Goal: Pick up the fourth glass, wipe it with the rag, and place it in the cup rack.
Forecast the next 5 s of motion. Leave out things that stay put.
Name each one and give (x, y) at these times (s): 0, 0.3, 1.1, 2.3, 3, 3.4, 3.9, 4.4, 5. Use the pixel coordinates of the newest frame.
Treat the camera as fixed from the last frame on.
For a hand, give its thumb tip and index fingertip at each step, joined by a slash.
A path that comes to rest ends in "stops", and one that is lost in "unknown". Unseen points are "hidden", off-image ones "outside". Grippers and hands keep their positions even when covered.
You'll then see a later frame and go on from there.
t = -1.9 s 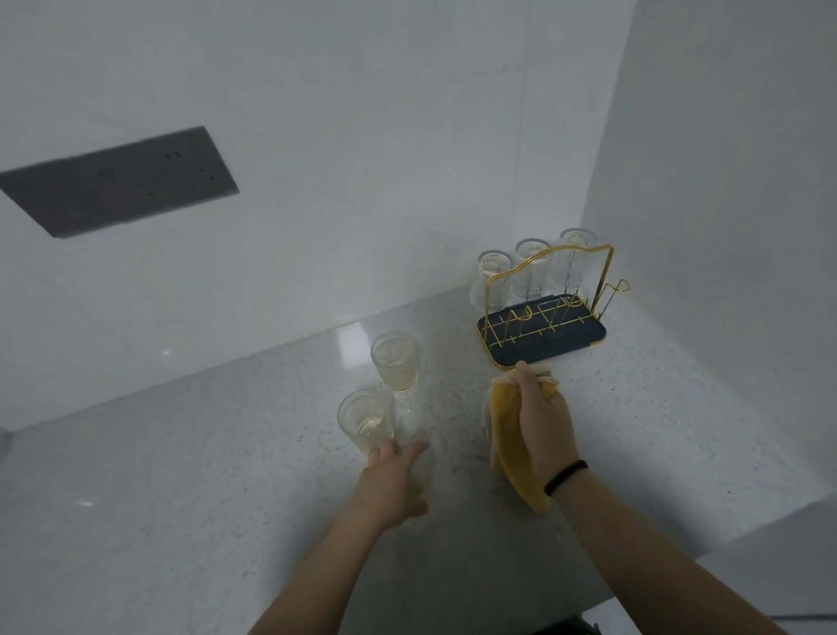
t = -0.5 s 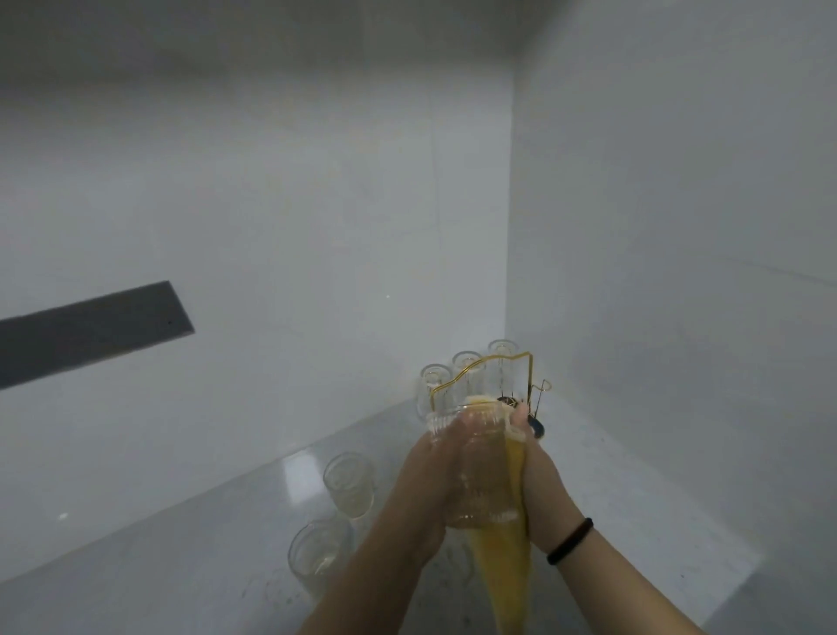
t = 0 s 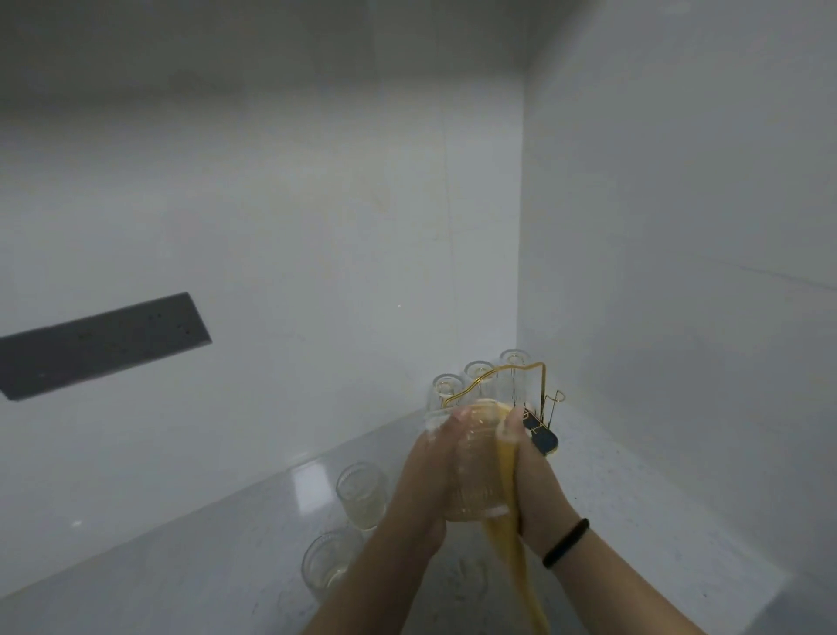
yellow rag: (506, 504) (488, 508) (487, 534) (513, 465) (475, 481) (465, 515) (478, 506) (484, 503) (500, 435)
clear ribbed glass: (471, 465) (462, 467) (466, 471) (472, 470) (447, 448) (445, 446) (451, 445) (452, 438) (459, 484)
left hand: (473, 404)/(492, 420) (466, 413)/(482, 418) (458, 412)/(484, 419) (470, 415)/(486, 424) (444, 404)/(454, 417) (431, 399)/(451, 421) (440, 403)/(441, 424) (446, 395)/(457, 421) (461, 446)/(480, 456)
right hand: (509, 402)/(459, 428) (502, 403)/(451, 425) (501, 415)/(460, 444) (514, 395)/(466, 418) (491, 411)/(451, 429) (485, 419)/(441, 420) (501, 403)/(446, 425) (497, 396)/(448, 411) (518, 362)/(462, 387)

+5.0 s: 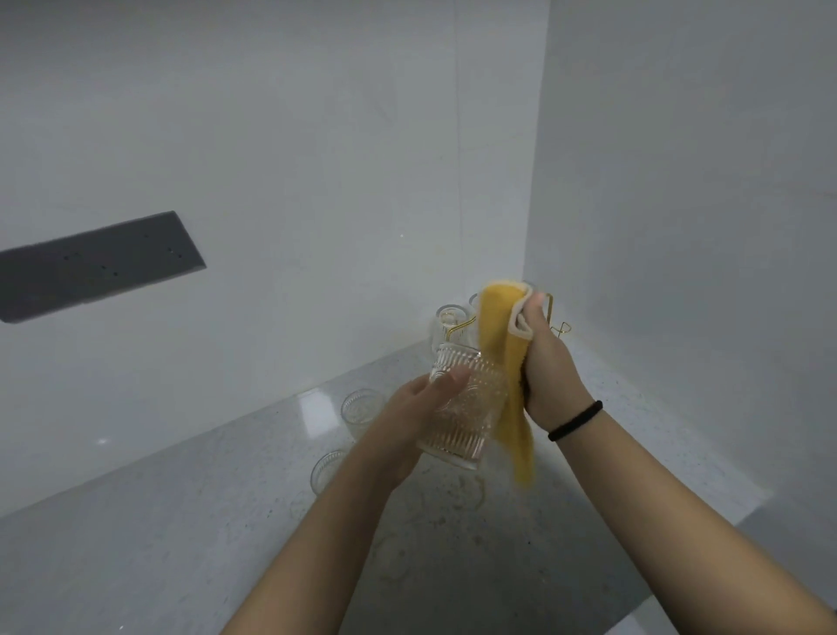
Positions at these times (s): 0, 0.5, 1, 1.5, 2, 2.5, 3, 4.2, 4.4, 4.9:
yellow rag: (507, 360) (485, 422) (508, 410) (500, 388) (497, 394) (494, 394) (500, 399) (509, 398) (497, 418) (510, 404)
clear ribbed glass: (464, 406) (451, 438) (458, 401) (460, 391) (461, 396) (462, 402) (467, 399) (462, 390) (474, 406) (472, 446)
left hand: (469, 369)/(486, 380) (485, 403)/(484, 414) (458, 370)/(448, 361) (440, 365)/(442, 351) (445, 368)/(452, 360) (427, 354)/(469, 379) (452, 346)/(472, 373) (462, 381)/(449, 356) (460, 355)/(477, 385) (508, 430)/(511, 411)
right hand: (532, 286)/(470, 312) (470, 457)/(446, 432) (458, 396)/(437, 381) (456, 385)/(440, 377) (462, 406)/(451, 393) (457, 430)/(450, 419) (462, 433)/(451, 426) (480, 384)/(457, 373) (471, 468)/(445, 441) (490, 448)/(484, 431)

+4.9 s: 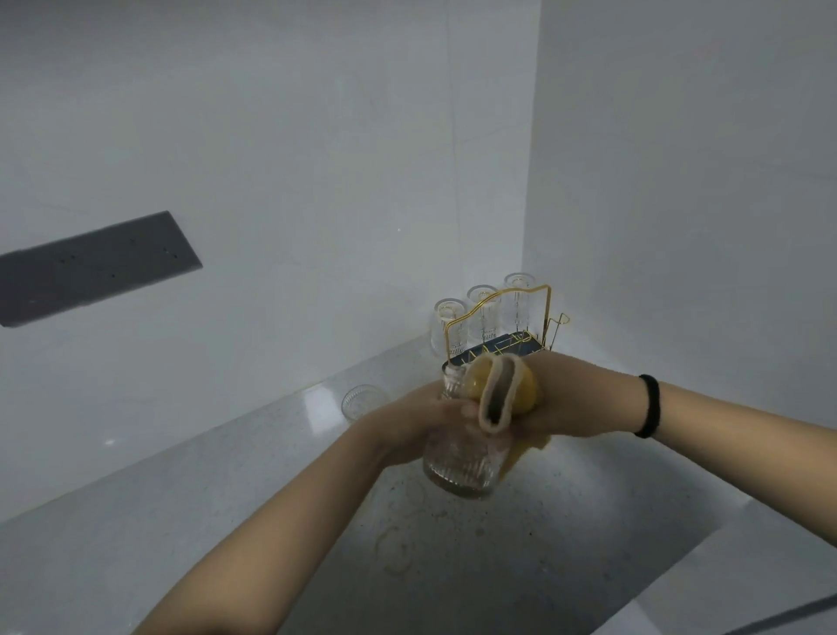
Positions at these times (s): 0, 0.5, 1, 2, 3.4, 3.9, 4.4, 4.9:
yellow rag: (505, 397) (497, 361) (473, 365) (485, 365) (505, 396) (512, 402) (532, 329) (547, 346)
clear ribbed glass: (468, 439) (418, 356) (415, 342) (438, 393) (466, 354) (474, 362) (476, 369) (494, 363)
left hand: (503, 422)/(507, 404) (419, 318)/(448, 323) (410, 305)/(430, 321) (452, 350)/(464, 363) (479, 368)/(446, 340) (454, 350)/(476, 351) (457, 356)/(479, 372) (474, 352)/(492, 363)
right hand: (486, 440)/(479, 424) (510, 341)/(482, 332) (466, 338)/(442, 338) (487, 308)/(443, 323) (518, 273)/(507, 323) (513, 282)/(513, 332) (519, 289)/(520, 336) (555, 304)/(548, 343)

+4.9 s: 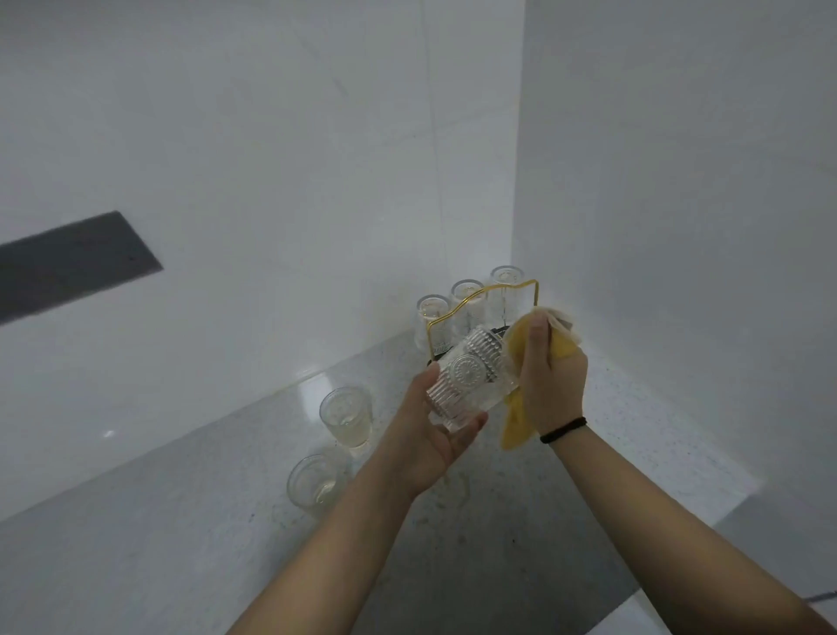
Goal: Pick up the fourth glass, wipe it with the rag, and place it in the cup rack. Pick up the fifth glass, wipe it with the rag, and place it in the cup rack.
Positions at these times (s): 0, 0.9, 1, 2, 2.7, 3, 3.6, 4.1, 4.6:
yellow rag: (526, 360) (548, 362) (546, 358) (519, 387) (419, 490) (417, 496) (388, 453) (397, 498) (394, 466)
clear ribbed glass: (471, 376) (466, 348) (468, 353) (466, 362) stops
clear ribbed glass: (319, 483) (319, 483) (319, 483) (319, 483) (326, 481) (341, 480) (348, 459) (361, 457) (356, 436)
left hand: (448, 367)/(469, 374) (484, 340)/(451, 311) (487, 346)/(454, 317) (464, 357)/(430, 345) (343, 489)/(301, 453) (348, 476)/(308, 438) (362, 410)/(378, 413) (351, 402)/(386, 411) (368, 394)/(369, 395)
right hand: (535, 313)/(527, 357) (542, 303)/(530, 322) (537, 304)/(532, 325) (510, 329)/(502, 348) (420, 420)/(410, 459) (420, 421)/(412, 437) (382, 406)/(361, 417) (408, 379)/(354, 411) (388, 415)/(365, 410)

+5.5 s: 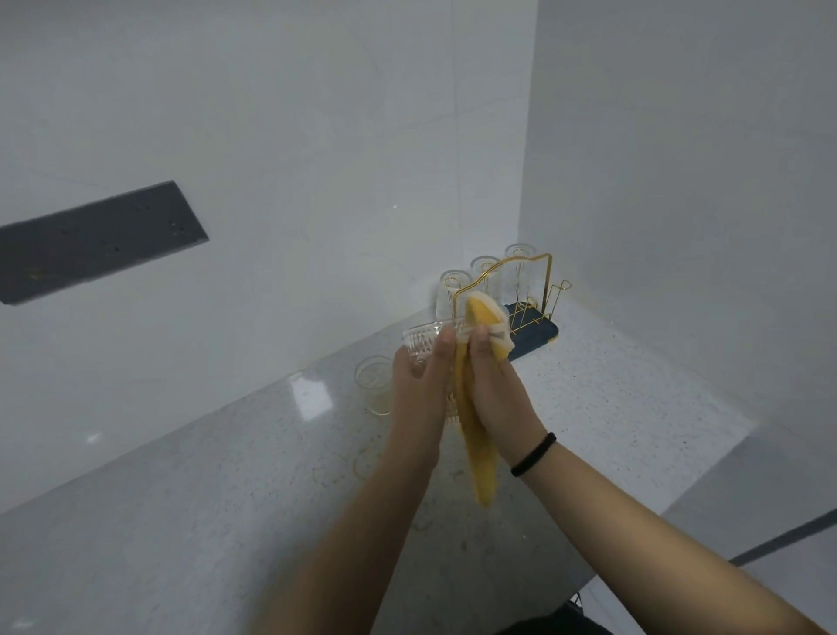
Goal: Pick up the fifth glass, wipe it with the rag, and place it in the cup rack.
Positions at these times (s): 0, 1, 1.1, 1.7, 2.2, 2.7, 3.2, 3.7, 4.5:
yellow rag: (475, 380) (473, 388) (486, 397) (489, 414) (483, 410) (496, 354) (486, 418) (498, 391) (492, 385)
clear ribbed glass: (437, 367) (437, 361) (449, 364) (463, 359) (450, 354) (450, 386) (434, 426) (446, 380) (449, 391)
left hand: (452, 326)/(455, 334) (460, 321)/(468, 338) (454, 318)/(469, 330) (449, 305)/(469, 325) (431, 303)/(467, 326) (469, 369)/(475, 362) (472, 418)/(478, 410) (440, 356)/(438, 348) (437, 347)/(451, 378)
right hand: (479, 320)/(445, 338) (487, 317)/(446, 331) (485, 305)/(444, 333) (496, 310)/(458, 329) (495, 298)/(444, 327) (533, 270)/(474, 283) (469, 437)/(449, 430) (467, 364)/(436, 362) (445, 432)/(423, 408)

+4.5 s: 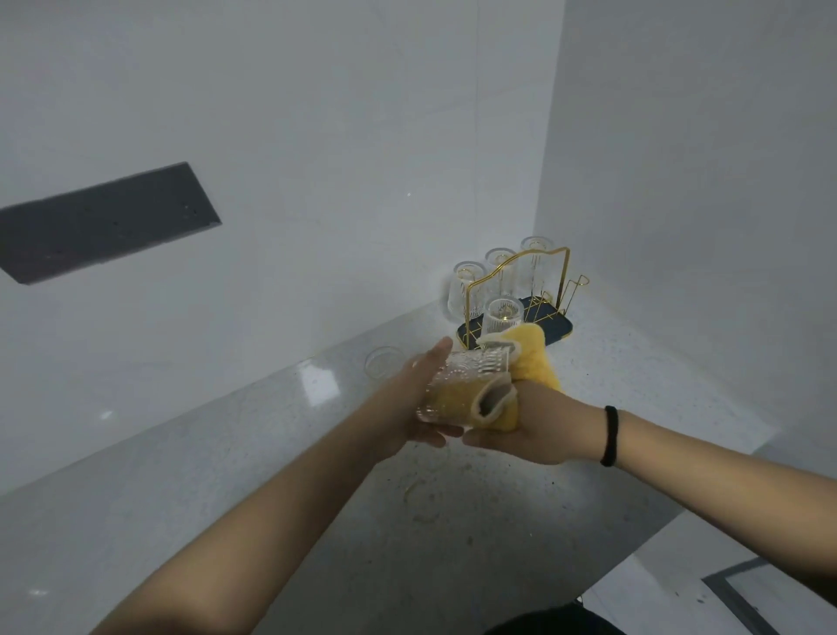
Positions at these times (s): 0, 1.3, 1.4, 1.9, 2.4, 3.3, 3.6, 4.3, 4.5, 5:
yellow rag: (507, 382) (505, 404) (503, 403) (512, 405) (515, 393) (482, 336) (492, 350) (482, 309) (501, 325) (535, 296)
clear ribbed glass: (464, 388) (466, 374) (468, 385) (473, 386) (472, 419) (422, 320) (423, 327) (457, 376) (463, 384) (486, 359)
left hand: (452, 341)/(464, 373) (450, 335)/(455, 346) (457, 331)/(472, 375) (460, 343)/(477, 377) (492, 435)/(509, 381) (437, 287)/(473, 302) (443, 310)/(455, 302) (464, 346)/(488, 349) (447, 335)/(501, 360) (467, 341)/(514, 353)
right hand: (458, 429)/(435, 403) (461, 413)/(443, 402) (463, 440)/(447, 411) (470, 444)/(451, 416) (484, 418)/(481, 401) (473, 326)/(461, 305) (474, 311)/(471, 293) (489, 275)/(466, 324) (501, 281)/(489, 327) (541, 264)/(533, 315)

